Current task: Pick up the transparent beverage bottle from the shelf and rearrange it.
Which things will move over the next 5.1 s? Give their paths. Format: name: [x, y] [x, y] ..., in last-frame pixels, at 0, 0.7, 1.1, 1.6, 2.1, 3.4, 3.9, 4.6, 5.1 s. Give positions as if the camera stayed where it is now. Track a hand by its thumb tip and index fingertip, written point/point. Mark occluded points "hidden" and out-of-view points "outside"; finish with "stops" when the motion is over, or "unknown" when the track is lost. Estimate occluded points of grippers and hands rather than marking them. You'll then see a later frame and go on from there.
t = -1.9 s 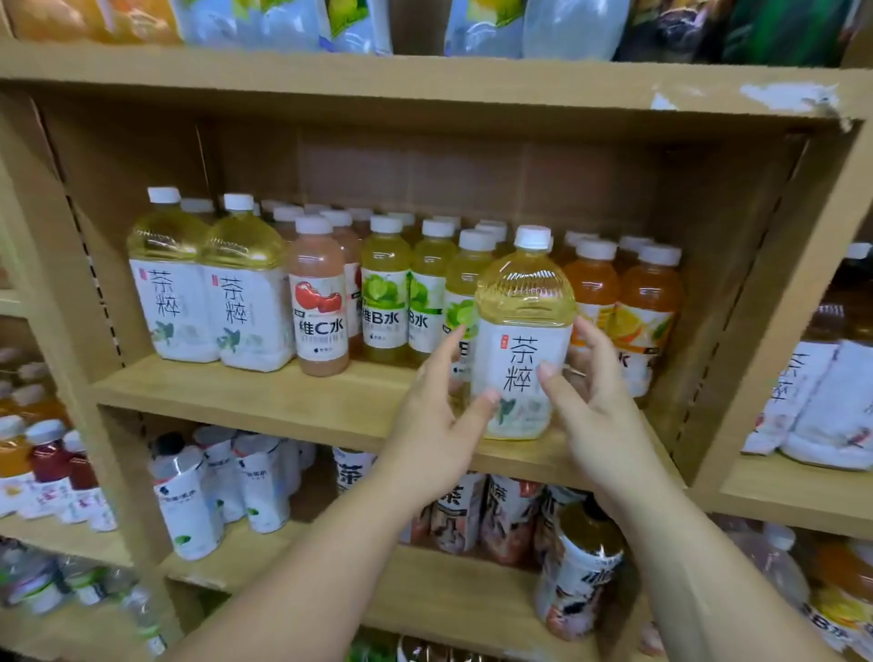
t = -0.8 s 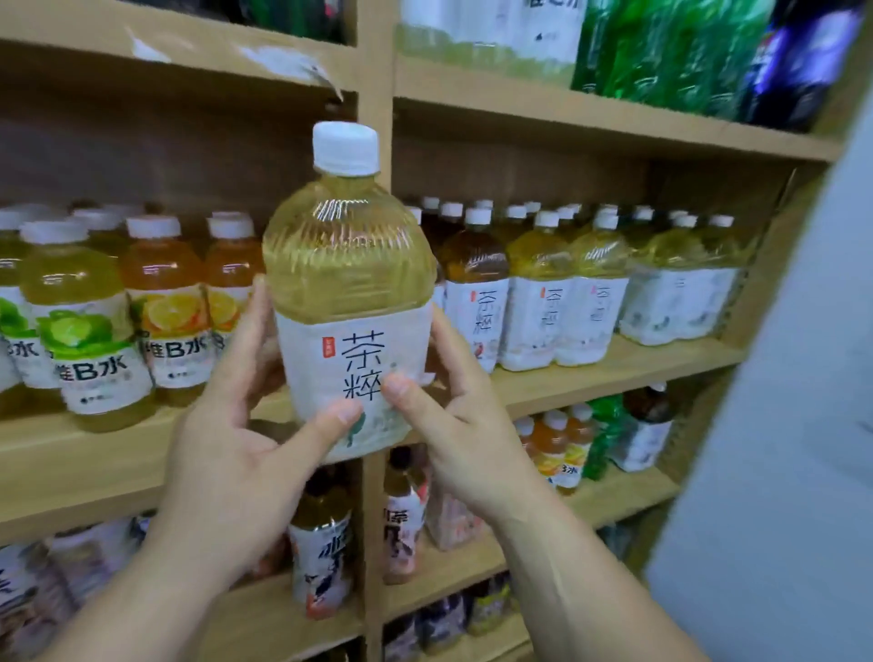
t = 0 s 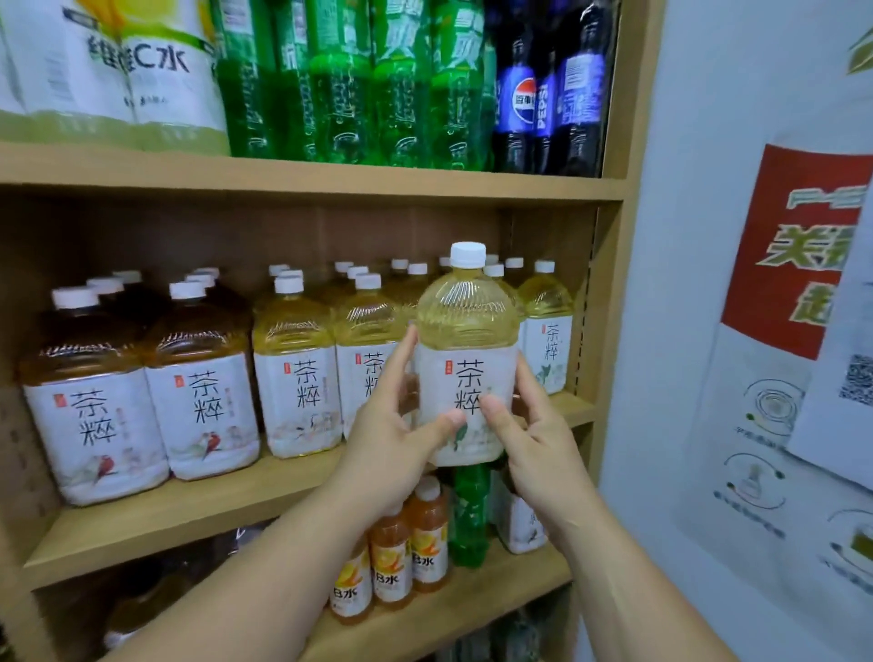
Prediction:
large yellow tea bottle with green leaf label: [467, 359] [452, 363] [443, 353] [438, 346] [439, 349] [439, 349] [439, 349] hidden hidden
black-capped iced tea bottle: [149, 626] [149, 626] [149, 626] [149, 626] [149, 626] [149, 626] [184, 635] outside outside
left hand: [461, 412]/[413, 323] [426, 423]/[407, 381] [367, 452]/[355, 402] [371, 446]/[357, 396] [375, 447]/[362, 402] [167, 643]/[122, 583] [182, 582]/[160, 604] outside outside
right hand: [480, 395]/[495, 342] [468, 386]/[482, 350] [434, 402]/[473, 341] [433, 413]/[437, 356] [425, 432]/[422, 396] [243, 599]/[241, 531] [251, 607]/[240, 531] outside outside

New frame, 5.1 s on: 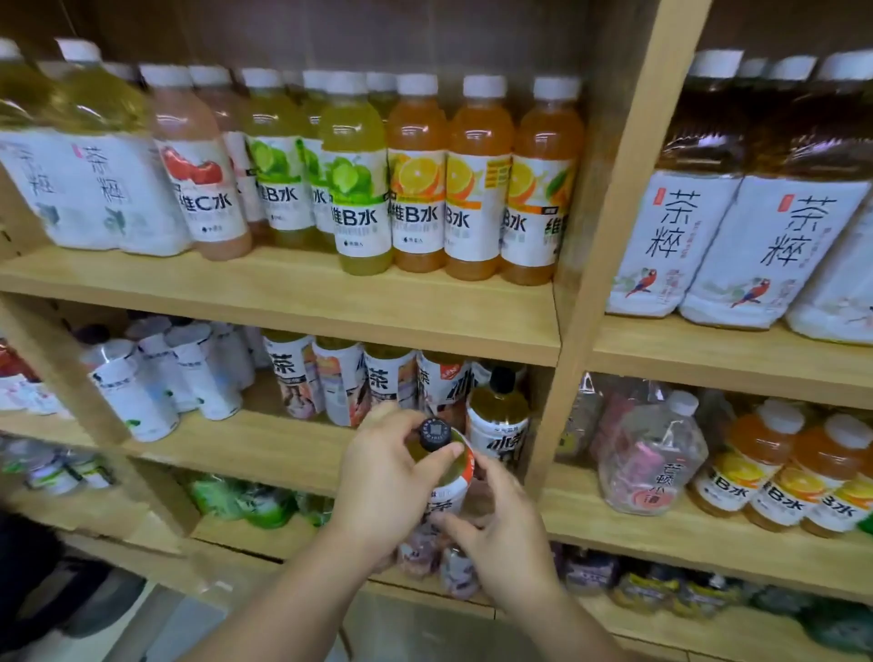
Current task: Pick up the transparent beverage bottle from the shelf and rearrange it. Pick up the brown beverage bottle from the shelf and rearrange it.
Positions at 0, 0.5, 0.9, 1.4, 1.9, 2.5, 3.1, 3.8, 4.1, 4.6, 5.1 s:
black-capped iced tea bottle: [438, 480] [408, 434] [412, 428] [430, 421] [432, 420] stops
black-capped iced tea bottle: [460, 571] [460, 571] [460, 571] [460, 571] [460, 571] [460, 571] [461, 555] [460, 570] [446, 603] [385, 602] [346, 507]
left hand: [454, 443]/[438, 434] [425, 408]/[408, 390] [425, 450]/[407, 386] [433, 445]/[411, 376] [439, 443]/[411, 377] [376, 563]/[368, 555] [437, 569]/[446, 530] [440, 587]/[447, 551] [435, 621]/[444, 562] [393, 661]/[390, 549] [358, 536]/[346, 457]
right hand: [430, 516]/[455, 447] [412, 471]/[440, 408] [457, 470]/[472, 444] [471, 491]/[488, 456] [466, 499]/[488, 453] [453, 588]/[463, 560] [454, 563]/[466, 524] [455, 573]/[462, 548] [443, 581]/[448, 568] [379, 582]/[380, 567] [374, 473]/[382, 443]

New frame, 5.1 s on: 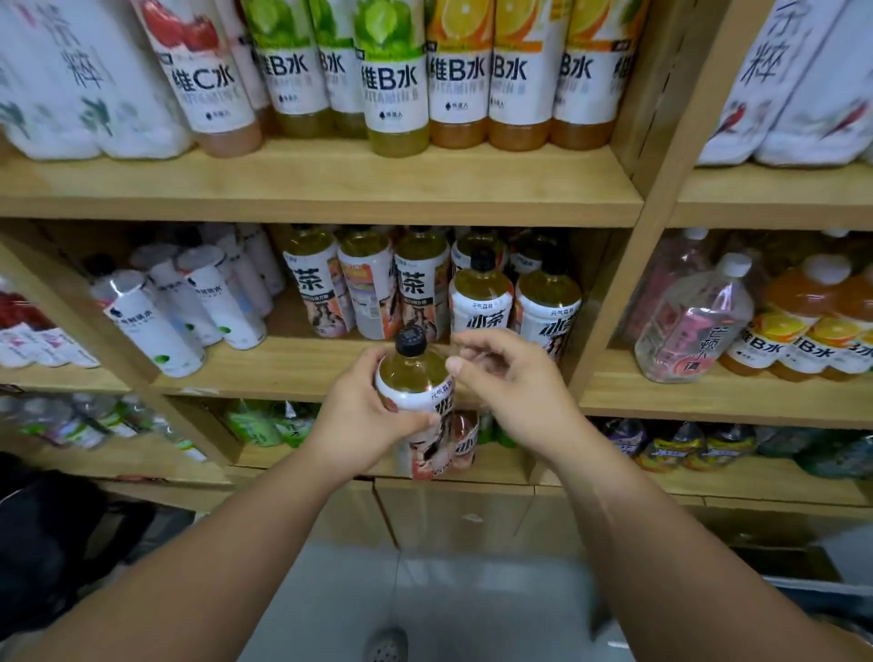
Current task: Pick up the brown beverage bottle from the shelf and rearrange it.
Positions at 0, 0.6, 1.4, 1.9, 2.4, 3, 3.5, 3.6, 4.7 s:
black-capped iced tea bottle: [415, 403] [415, 328] [414, 313] stops
black-capped iced tea bottle: [461, 440] [461, 440] [461, 440] [461, 440] [445, 435] [436, 445] [367, 382] [348, 365] [353, 309]
left hand: [438, 423]/[412, 353] [433, 340]/[408, 298] [426, 336]/[395, 293] [422, 463]/[421, 442] [455, 471]/[452, 422] [459, 491]/[440, 426] [396, 412]/[366, 353] [378, 392]/[346, 337] [373, 338]/[345, 299]
right hand: [450, 361]/[452, 333] [472, 319]/[472, 289] [471, 346]/[472, 300] [466, 459]/[471, 438] [444, 429]/[454, 418] [430, 439]/[449, 425] [395, 322]/[415, 301] [411, 316]/[426, 270] [416, 338]/[414, 292]

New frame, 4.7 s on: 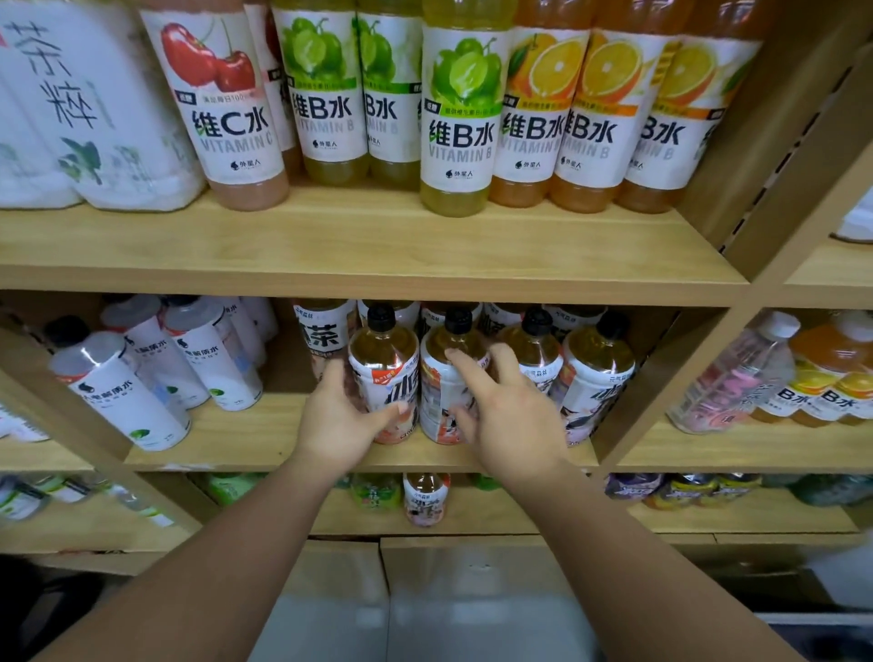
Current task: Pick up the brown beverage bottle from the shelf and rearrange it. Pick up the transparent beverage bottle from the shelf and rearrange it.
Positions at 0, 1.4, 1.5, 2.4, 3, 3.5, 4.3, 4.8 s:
large yellow tea bottle with green leaf label: [102, 96] [102, 96] [102, 96] [102, 96] [102, 96] [102, 96] [111, 76] [49, 80]
black-capped iced tea bottle: [426, 497] [415, 526] [411, 531] [292, 418] [310, 376] stops
left hand: [405, 405]/[370, 360] [436, 550]/[413, 485] [439, 559]/[412, 493] [320, 425]/[278, 370] [334, 387]/[308, 341] [265, 354]/[246, 328] [59, 188]/outside [23, 102]/outside
right hand: [459, 407]/[457, 356] [412, 524]/[411, 506] [405, 526]/[405, 510] [376, 388]/[382, 323] [385, 392]/[392, 314] [348, 355]/[362, 345] outside outside

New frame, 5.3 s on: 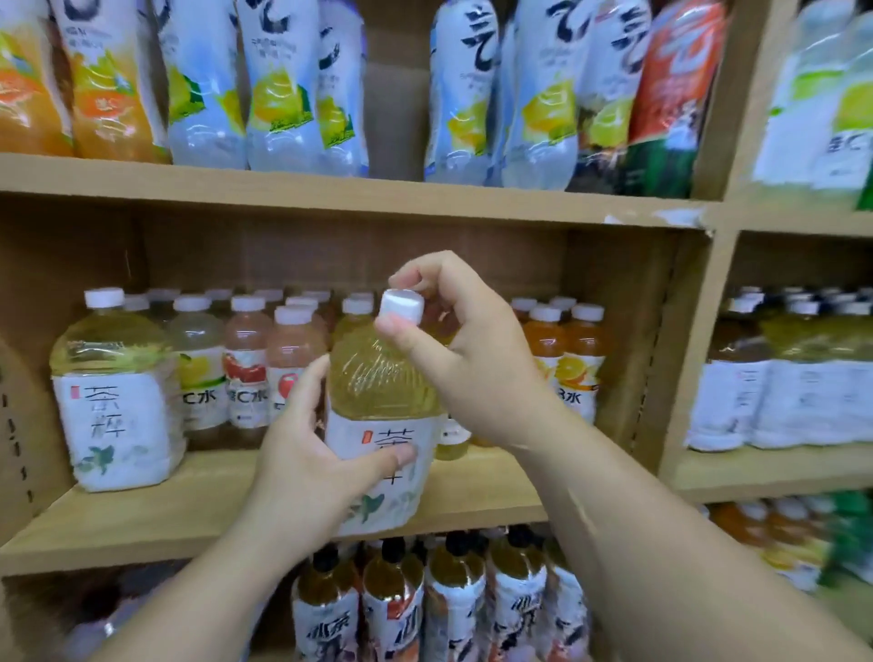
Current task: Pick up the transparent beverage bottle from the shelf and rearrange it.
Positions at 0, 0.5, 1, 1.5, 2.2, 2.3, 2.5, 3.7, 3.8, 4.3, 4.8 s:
large yellow tea bottle with green leaf label: [382, 420] [760, 486] outside outside outside outside outside outside outside [834, 383] [838, 377]
large yellow tea bottle with bird and blossom label: [843, 375] [843, 375] [843, 375] [843, 375] [843, 375] [847, 379] [836, 379] outside outside [870, 411] [852, 410]
left hand: [420, 460]/[372, 365] [833, 534]/[751, 415] outside outside outside/[850, 297] outside/[842, 310] [856, 313]/[829, 315] outside outside outside [870, 323]/[857, 341]
right hand: [381, 320]/[393, 293] [837, 434]/[849, 378] outside outside outside outside outside outside outside [863, 397]/outside [864, 407]/[870, 359]

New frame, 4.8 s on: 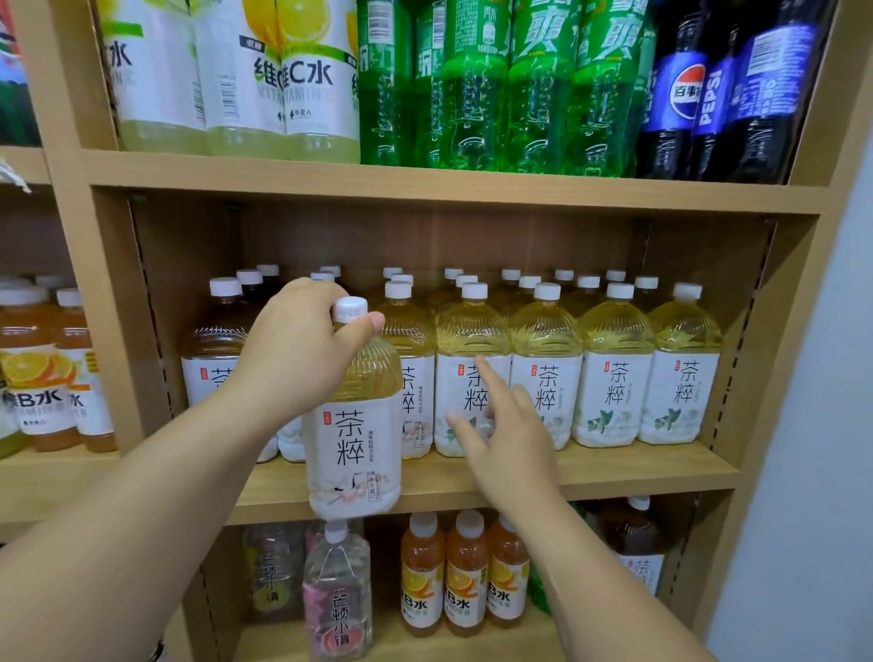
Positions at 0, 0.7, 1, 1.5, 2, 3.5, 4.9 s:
large yellow tea bottle with bird and blossom label: [352, 414] [419, 511] [417, 641] outside outside [261, 634] outside
small orange vitamin drink bottle: [423, 575] [423, 575] [423, 575] [423, 575] [423, 575] [400, 626] outside
left hand: [379, 305]/[347, 327] [454, 398]/[409, 423] [447, 547]/[419, 560] [391, 623]/[375, 618] [312, 616]/[295, 613] [275, 558]/[257, 566] outside
right hand: [446, 409]/[479, 351] [408, 521]/[432, 443] [408, 657]/[428, 566] outside/[391, 600] [416, 567]/[437, 563] [395, 589]/[410, 555] outside

